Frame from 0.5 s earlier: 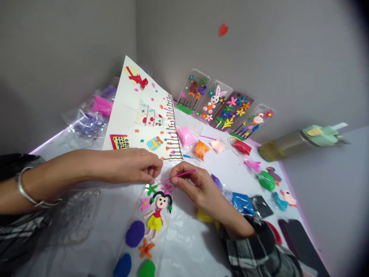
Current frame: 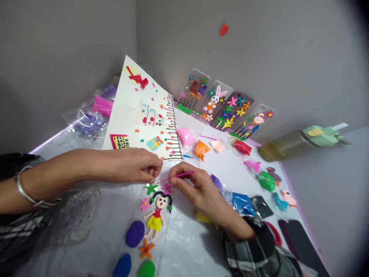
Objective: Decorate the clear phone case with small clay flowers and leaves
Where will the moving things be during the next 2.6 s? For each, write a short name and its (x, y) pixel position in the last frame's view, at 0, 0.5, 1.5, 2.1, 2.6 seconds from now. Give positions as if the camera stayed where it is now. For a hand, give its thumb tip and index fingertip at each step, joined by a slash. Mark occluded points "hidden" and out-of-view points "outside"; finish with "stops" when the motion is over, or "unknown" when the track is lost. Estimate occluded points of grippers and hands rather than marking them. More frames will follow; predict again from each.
left hand: (148, 178)/(148, 180) (146, 174)/(148, 179) (141, 181)/(137, 188) unknown
right hand: (169, 178)/(170, 184) (168, 177)/(168, 184) (168, 176)/(169, 183) (161, 181)/(162, 189) (161, 182)/(162, 188)

